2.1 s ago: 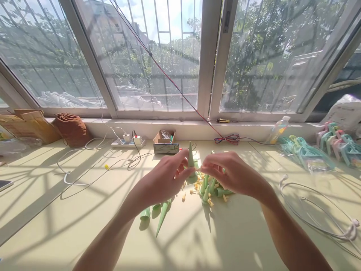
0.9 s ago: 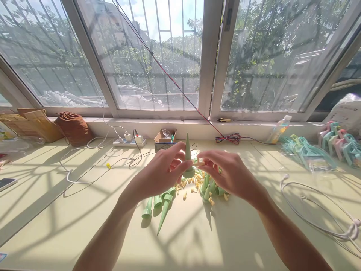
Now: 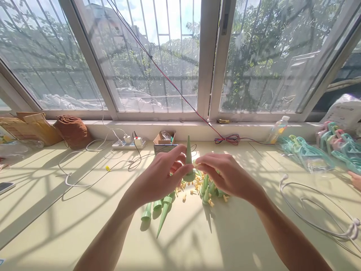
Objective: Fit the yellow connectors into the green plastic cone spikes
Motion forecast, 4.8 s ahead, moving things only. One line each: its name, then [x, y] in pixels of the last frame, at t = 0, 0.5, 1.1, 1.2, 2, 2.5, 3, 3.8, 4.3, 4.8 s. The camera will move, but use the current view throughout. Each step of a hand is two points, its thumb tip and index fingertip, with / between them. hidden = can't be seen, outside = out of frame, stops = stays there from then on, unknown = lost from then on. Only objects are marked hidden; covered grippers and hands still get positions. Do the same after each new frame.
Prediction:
green plastic cone spike: [189, 160] [186, 156] [182, 153] [182, 152] [184, 154] [193, 157] [188, 154] [191, 156] [194, 159] [190, 155]
yellow connector: [196, 166] [192, 163] [192, 159] [192, 159] [194, 160] [200, 163] [197, 160] [201, 165] [201, 167] [200, 163]
left hand: [193, 165]/[189, 165] [189, 161]/[188, 159] [189, 158]/[186, 157] [188, 157]/[187, 156] [191, 160]/[190, 158] [200, 166]/[195, 161] [196, 157]/[197, 154] [198, 164]/[195, 156] [196, 167]/[196, 161] [196, 163]/[194, 157]
right hand: [200, 166]/[197, 172] [196, 165]/[195, 170] [197, 170]/[191, 161] [198, 170]/[193, 161] [200, 167]/[196, 160] [202, 158]/[199, 160] [202, 166]/[195, 155] [205, 166]/[200, 167] [204, 168]/[206, 176] [200, 168]/[202, 173]

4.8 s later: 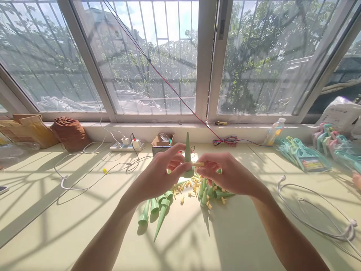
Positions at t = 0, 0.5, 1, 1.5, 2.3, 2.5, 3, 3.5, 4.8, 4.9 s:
yellow connector: [198, 165] [194, 161] [194, 161] [194, 163] [198, 163] [198, 164] [193, 161] [194, 163] [193, 160] [192, 158]
left hand: [193, 165]/[192, 159] [192, 158]/[192, 157] [192, 160]/[189, 158] [193, 160]/[189, 157] [195, 166]/[191, 161] [193, 168]/[191, 165] [194, 162]/[190, 156] [195, 163]/[191, 156] [195, 163]/[192, 153] [193, 159]/[190, 151]
right hand: [198, 170]/[200, 175] [197, 168]/[194, 162] [196, 168]/[195, 165] [196, 165]/[198, 167] [200, 156]/[207, 170] [199, 157]/[210, 171] [195, 161]/[193, 156] [197, 163]/[193, 161] [196, 162]/[196, 167] [196, 164]/[193, 159]

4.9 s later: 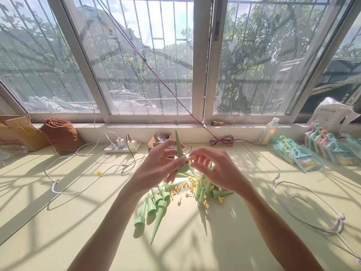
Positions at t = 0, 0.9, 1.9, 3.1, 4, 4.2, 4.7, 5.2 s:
yellow connector: [188, 159] [189, 161] [191, 159] [191, 161] [193, 159] [191, 157] [190, 159] [191, 166]
left hand: [189, 159]/[186, 151] [188, 160]/[186, 155] [191, 161]/[187, 154] [190, 162]/[189, 155] [192, 163]/[189, 154] [190, 157]/[185, 153] [186, 153]/[185, 155] [190, 166]/[186, 159]
right hand: [192, 164]/[189, 160] [191, 166]/[190, 163] [193, 159]/[191, 157] [193, 164]/[191, 162] [194, 158]/[198, 167] [194, 161]/[191, 157] [194, 166]/[190, 160] [195, 165]/[195, 171]

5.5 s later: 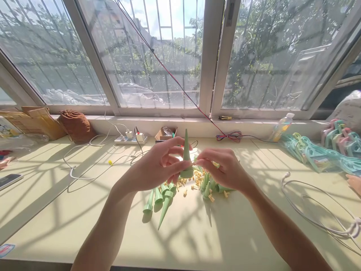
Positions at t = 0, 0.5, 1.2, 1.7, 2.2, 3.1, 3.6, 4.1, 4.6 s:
green plastic cone spike: [187, 156] [181, 151] [185, 153] [188, 153] [188, 149] [192, 156] [188, 148] [193, 152] [192, 150]
yellow connector: [195, 163] [189, 159] [194, 156] [195, 153] [196, 154] [200, 164] [197, 156] [200, 156] [198, 153]
left hand: [193, 165]/[192, 156] [185, 157]/[188, 149] [190, 152]/[194, 147] [193, 152]/[197, 148] [197, 156]/[194, 145] [195, 163]/[198, 153] [196, 156]/[193, 148] [197, 158]/[199, 151] [198, 157]/[197, 149]
right hand: [197, 161]/[200, 169] [195, 165]/[187, 156] [203, 157]/[191, 152] [207, 157]/[193, 152] [202, 156]/[193, 155] [199, 168]/[201, 174] [199, 155]/[201, 165] [198, 153]/[204, 167] [198, 151]/[204, 165]

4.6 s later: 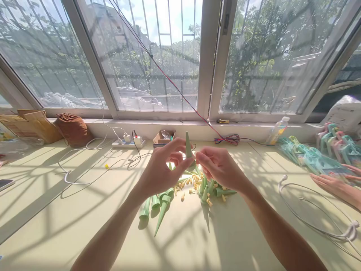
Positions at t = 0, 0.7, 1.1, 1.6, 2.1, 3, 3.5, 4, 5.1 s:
green plastic cone spike: [189, 154] [187, 152] [192, 156] [205, 163] [185, 149] [194, 155] [191, 158] [191, 156] [190, 153]
left hand: [196, 161]/[195, 153] [198, 160]/[192, 151] [198, 162]/[198, 153] [198, 172]/[208, 165] [192, 151]/[190, 149] [199, 160]/[196, 157] [198, 159]/[196, 158] [201, 159]/[194, 158] [198, 155]/[192, 154]
right hand: [195, 155]/[201, 169] [196, 157]/[200, 165] [197, 152]/[206, 166] [194, 152]/[209, 168] [196, 153]/[194, 158] [196, 154]/[210, 167] [197, 161]/[207, 172] [196, 153]/[208, 168] [195, 154]/[203, 167]

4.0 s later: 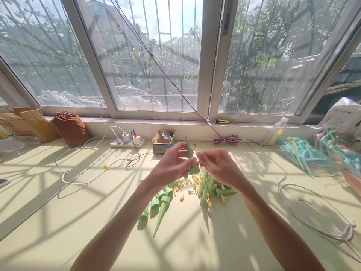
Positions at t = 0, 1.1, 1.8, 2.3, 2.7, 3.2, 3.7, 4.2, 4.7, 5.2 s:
green plastic cone spike: [191, 157] [190, 154] [191, 153] [188, 150] [189, 152] [190, 152] [191, 153] [183, 147] [174, 142] [186, 150]
yellow connector: [197, 158] [196, 157] [196, 156] [196, 154] [195, 156] [195, 155] [195, 155] [190, 150] [183, 145] [194, 157]
left hand: [202, 160]/[194, 158] [198, 155]/[192, 154] [199, 156]/[193, 153] [197, 154]/[192, 151] [195, 156]/[193, 153] [197, 158]/[192, 153] [197, 160]/[192, 154] [190, 154]/[188, 148] [181, 147]/[178, 141] [192, 156]/[188, 143]
right hand: [196, 153]/[208, 169] [195, 155]/[203, 167] [195, 153]/[204, 167] [195, 151]/[201, 164] [191, 157]/[200, 165] [191, 155]/[204, 165] [192, 154]/[209, 165] [194, 155]/[206, 166] [186, 175]/[200, 183] [190, 203]/[183, 205]

